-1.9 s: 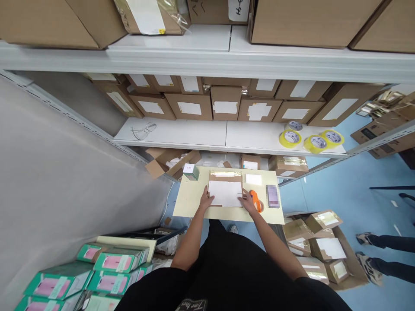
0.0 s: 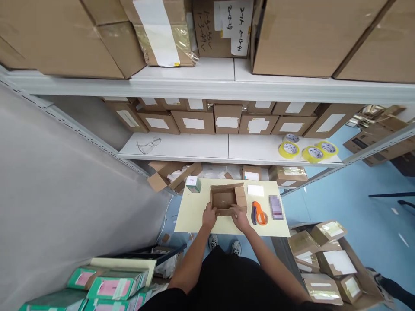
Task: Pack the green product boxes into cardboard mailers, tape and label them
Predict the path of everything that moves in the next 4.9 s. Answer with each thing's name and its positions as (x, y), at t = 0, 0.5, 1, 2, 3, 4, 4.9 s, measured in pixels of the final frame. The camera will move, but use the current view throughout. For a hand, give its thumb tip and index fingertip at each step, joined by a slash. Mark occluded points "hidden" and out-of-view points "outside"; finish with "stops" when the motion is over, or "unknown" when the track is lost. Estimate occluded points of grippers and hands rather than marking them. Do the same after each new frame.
brown cardboard mailer box: (228, 199) (223, 207) (219, 220) outside outside (199, 256) (222, 203)
white padding piece: hidden hidden hidden hidden outside (205, 258) (222, 203)
left hand: (218, 215)/(217, 211) (212, 225)/(212, 224) unknown
right hand: (234, 214)/(228, 210) (237, 214)/(236, 204) (225, 207)/(223, 192) outside outside (214, 242)/(206, 234) (204, 195)/(207, 185)

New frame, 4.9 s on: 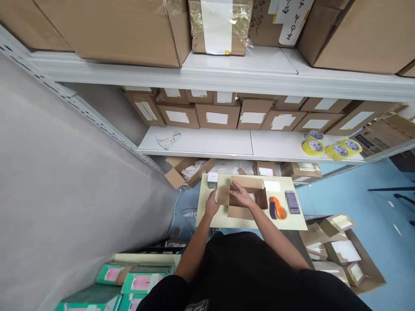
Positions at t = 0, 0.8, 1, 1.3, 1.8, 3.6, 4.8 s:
brown cardboard mailer box: (245, 198) (244, 198) (244, 198) (244, 198) (245, 199) outside outside
green product box: (213, 180) (209, 174) (222, 178) (243, 191) (245, 197) outside outside
left hand: (220, 198)/(217, 187) (207, 180)/(205, 168) (213, 184)/(210, 169) (229, 200)/(230, 185) (234, 206)/(236, 191) outside outside
right hand: (230, 191)/(230, 181) (218, 181)/(221, 175) (234, 178)/(234, 174) (254, 191)/(257, 187) (262, 199)/(266, 193) (217, 291)/(202, 280) outside

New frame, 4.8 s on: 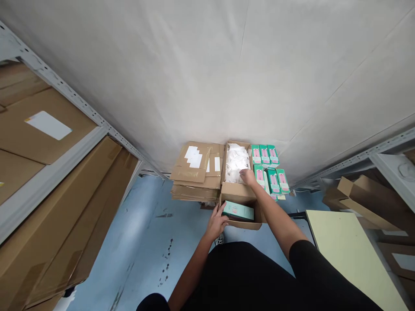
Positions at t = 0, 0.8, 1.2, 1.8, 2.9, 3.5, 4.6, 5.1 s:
brown cardboard mailer box: (241, 208) (290, 213) (352, 243) (404, 279) (375, 261) (387, 262) (370, 269) (371, 280)
green product box: (238, 211) (285, 217) (347, 245) (394, 275) (400, 264) (400, 264) hidden hidden
white padding piece: (241, 175) (301, 216) (366, 249) outside (391, 259) (391, 259) hidden hidden
left hand: (226, 224)/(229, 223) (270, 226)/(271, 225) (318, 244)/(320, 245) (359, 258)/(362, 260) (337, 241)/(355, 243) (361, 238)/(366, 234) (371, 251)/(362, 249) (376, 261)/(364, 255)
right hand: (242, 176)/(239, 174) (301, 221)/(299, 215) (378, 259)/(377, 247) outside (388, 296)/(398, 304) (400, 290)/(394, 293) outside outside

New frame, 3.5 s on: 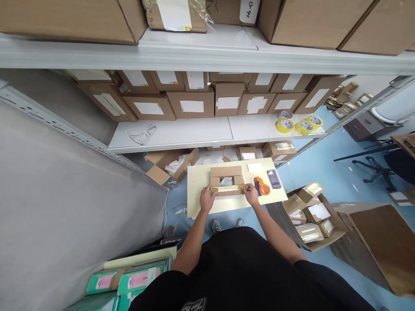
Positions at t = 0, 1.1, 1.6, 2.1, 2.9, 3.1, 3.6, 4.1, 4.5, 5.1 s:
brown cardboard mailer box: (228, 183) (233, 184) (239, 183) (241, 183) (246, 182) (252, 182) stops
orange and blue tape dispenser: (261, 187) (259, 185) (254, 187) (254, 185) (253, 182) (252, 183) (252, 186) (256, 181) stops
left hand: (214, 192)/(211, 184) (221, 180)/(221, 182) (227, 179)/(225, 181) (229, 179)/(224, 181) (237, 179)/(229, 176) (255, 173)/(254, 174) (263, 174)/(260, 179) (264, 170)/(262, 173) (261, 169)/(262, 172) (236, 171)/(235, 173)
right hand: (243, 186)/(244, 185) (255, 185)/(255, 178) (257, 190)/(258, 187) unknown

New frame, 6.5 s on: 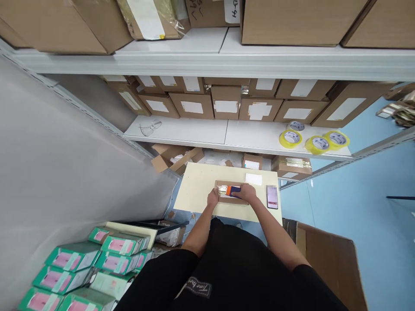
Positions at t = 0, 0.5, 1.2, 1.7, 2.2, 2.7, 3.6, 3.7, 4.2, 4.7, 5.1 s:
brown cardboard mailer box: (231, 193) (232, 192) (200, 186) (215, 187) (213, 185) (219, 188) (227, 194) (226, 193) (213, 185) (203, 183) (207, 185)
orange and blue tape dispenser: (233, 191) (269, 195) (210, 186) (226, 187) (244, 199) (205, 184) (259, 207) (258, 210) (226, 188) (205, 180) (211, 184)
left hand: (217, 187)/(218, 190) (217, 186)/(218, 189) (191, 180)/(195, 181) (211, 180)/(211, 181) (210, 177)/(212, 178) unknown
right hand: (231, 193)/(239, 190) (269, 197)/(277, 198) (205, 188)/(216, 189) (220, 186)/(231, 192) (240, 196)/(249, 204) (201, 183)/(210, 187) (256, 206)/(262, 212) (258, 208)/(264, 215) (225, 186)/(232, 191) (200, 178)/(210, 179) (208, 182)/(217, 183)

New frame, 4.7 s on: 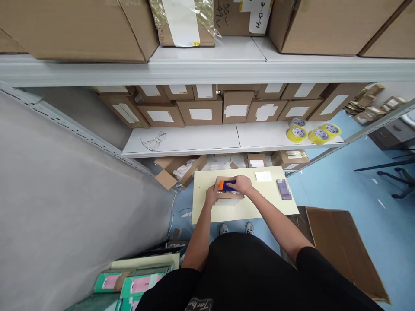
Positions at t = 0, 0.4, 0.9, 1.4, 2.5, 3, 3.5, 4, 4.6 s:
brown cardboard mailer box: (230, 188) (233, 190) (233, 189) (232, 190) (239, 187) (242, 190) (246, 183) (243, 187) (238, 192)
orange and blue tape dispenser: (228, 186) (234, 189) (265, 180) (263, 195) (268, 192) stops
left hand: (217, 183)/(219, 185) (221, 189)/(221, 188) (221, 189)/(221, 187) (220, 188)/(221, 189) (226, 186)/(227, 182) (238, 203)/(231, 193) (243, 197)/(235, 184) (241, 200)/(231, 189) (236, 204)/(224, 196)
right hand: (226, 184)/(234, 184) (234, 186)/(242, 186) (264, 179)/(273, 178) (258, 194)/(260, 193) (253, 185)/(249, 183) (255, 197)/(253, 194) unknown

